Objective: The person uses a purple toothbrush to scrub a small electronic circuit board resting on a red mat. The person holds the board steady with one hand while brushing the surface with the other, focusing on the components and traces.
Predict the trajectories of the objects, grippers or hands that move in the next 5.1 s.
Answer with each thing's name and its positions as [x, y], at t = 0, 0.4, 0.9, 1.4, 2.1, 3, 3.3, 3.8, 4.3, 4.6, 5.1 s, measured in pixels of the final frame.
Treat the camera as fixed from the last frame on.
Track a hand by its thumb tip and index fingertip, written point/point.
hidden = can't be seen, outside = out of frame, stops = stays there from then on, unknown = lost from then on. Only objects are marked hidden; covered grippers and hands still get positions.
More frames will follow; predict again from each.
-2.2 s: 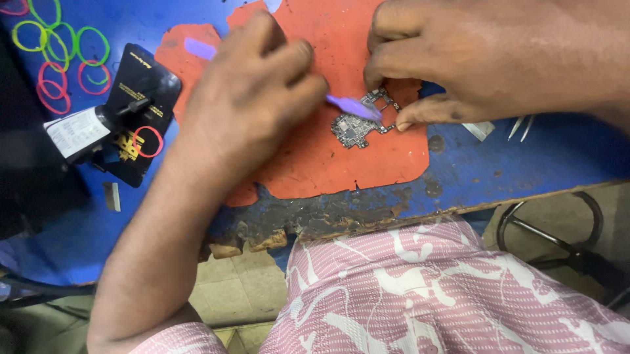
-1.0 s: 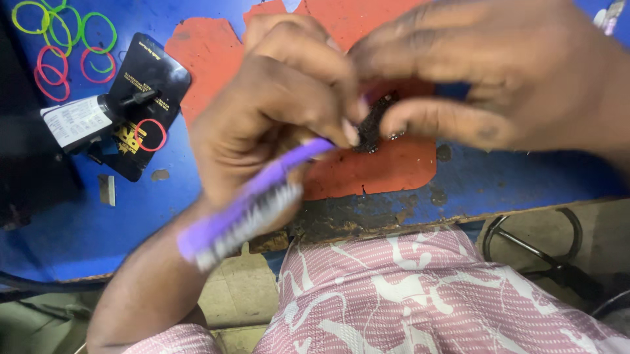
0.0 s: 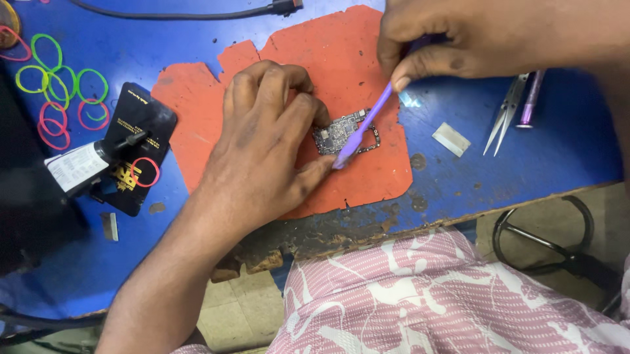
purple toothbrush: [384, 97] [384, 99] [400, 82] [379, 107] [386, 101] [378, 114] [382, 112] [401, 102] [380, 122] [379, 109] [389, 93]
right hand: [405, 86]/[400, 64] [411, 91]/[409, 74] [410, 82]/[408, 65] [409, 110]/[403, 86] [419, 103]/[418, 85] [404, 115]/[394, 93] [408, 109]/[396, 89] [421, 106]/[423, 92] [405, 126]/[402, 107] [403, 110]/[394, 90] [406, 99]/[402, 82]

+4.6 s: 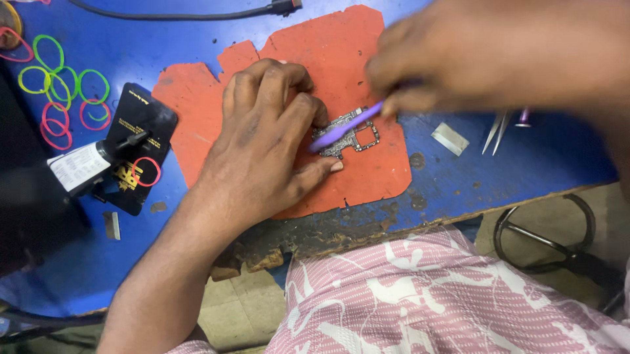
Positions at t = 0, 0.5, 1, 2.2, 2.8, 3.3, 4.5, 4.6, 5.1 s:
purple toothbrush: [377, 109] [387, 92] [374, 108] [394, 82] [394, 86] [374, 109] [399, 88] [377, 114] [406, 91]
right hand: [400, 109]/[391, 89] [404, 99]/[400, 82] [403, 112]/[395, 90] [403, 91]/[397, 73] [406, 94]/[391, 75] [397, 118]/[397, 92] [414, 96]/[420, 75] [400, 123]/[397, 98] [414, 98]/[415, 81]

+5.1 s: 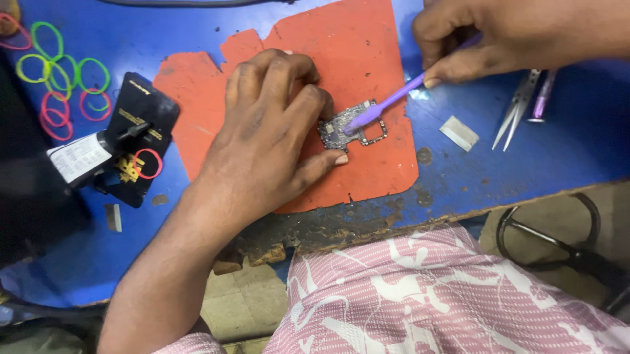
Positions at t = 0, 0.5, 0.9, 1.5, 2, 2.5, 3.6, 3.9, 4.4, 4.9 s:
purple toothbrush: [413, 85] [388, 116] [397, 106] [383, 110] [399, 85] [389, 93] [402, 81] [409, 78] [382, 101] [403, 79]
right hand: [422, 92]/[423, 74] [421, 119]/[412, 97] [425, 112]/[426, 90] [424, 114]/[421, 95] [419, 89]/[424, 70] [414, 106]/[415, 82] [422, 88]/[433, 66] [426, 85]/[434, 66] [404, 113]/[405, 86] [425, 85]/[434, 68]

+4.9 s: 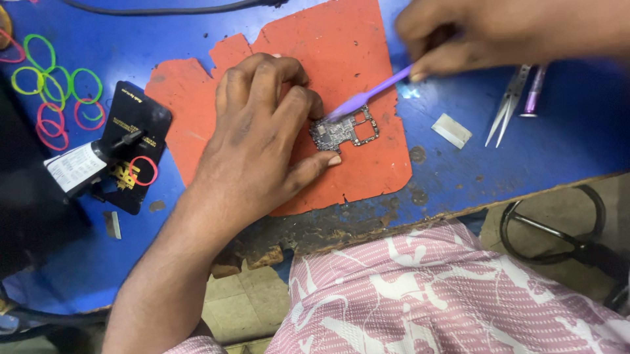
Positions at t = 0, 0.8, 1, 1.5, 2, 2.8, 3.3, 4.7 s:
purple toothbrush: [396, 79] [392, 80] [382, 88] [390, 83] [375, 95] [394, 79] [374, 98] [382, 93]
right hand: [417, 84]/[426, 67] [413, 83]/[415, 63] [410, 96]/[413, 73] [411, 87]/[420, 67] [404, 107]/[405, 82] [410, 84]/[405, 65] [393, 109]/[391, 83] [407, 101]/[400, 80]

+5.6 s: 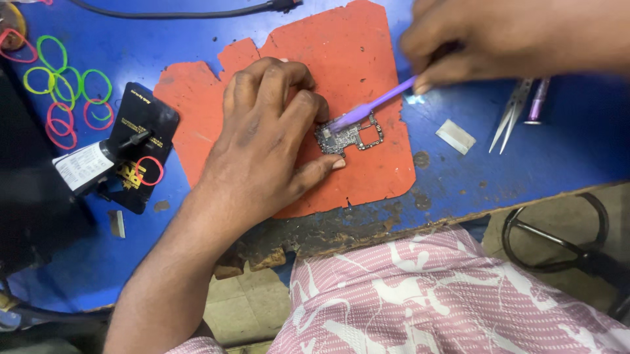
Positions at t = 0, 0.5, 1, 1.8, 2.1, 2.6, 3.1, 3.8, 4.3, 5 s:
purple toothbrush: [401, 88] [394, 101] [390, 110] [401, 100] [405, 101] [381, 126] [400, 107] [401, 104] [391, 109] [384, 102]
right hand: [412, 97]/[414, 77] [415, 107]/[406, 88] [412, 120]/[409, 99] [408, 116]/[411, 94] [408, 117]/[410, 99] [421, 131]/[411, 109] [422, 115]/[413, 98] [419, 112]/[417, 95] [417, 111]/[415, 96] [411, 111]/[401, 93]

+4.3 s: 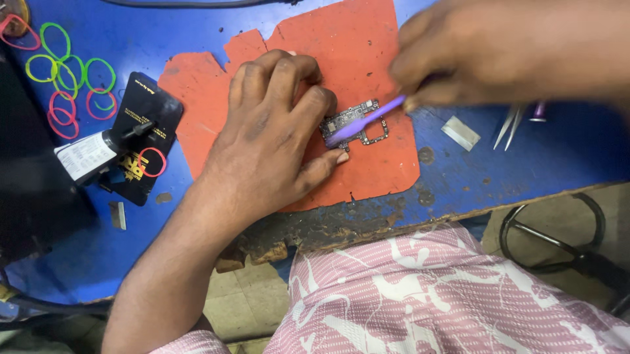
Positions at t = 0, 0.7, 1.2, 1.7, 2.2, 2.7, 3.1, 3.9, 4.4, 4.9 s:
purple toothbrush: [396, 103] [390, 96] [398, 94] [391, 97] [389, 97] [403, 83] [388, 103] [394, 100] [405, 86] [384, 106]
right hand: [422, 105]/[421, 91] [417, 105]/[407, 87] [424, 104]/[420, 85] [413, 107]/[402, 88] [416, 106]/[413, 88] [423, 92]/[427, 73] [418, 114]/[406, 92] [424, 115]/[414, 91] [421, 96]/[416, 77] [430, 113]/[421, 96]

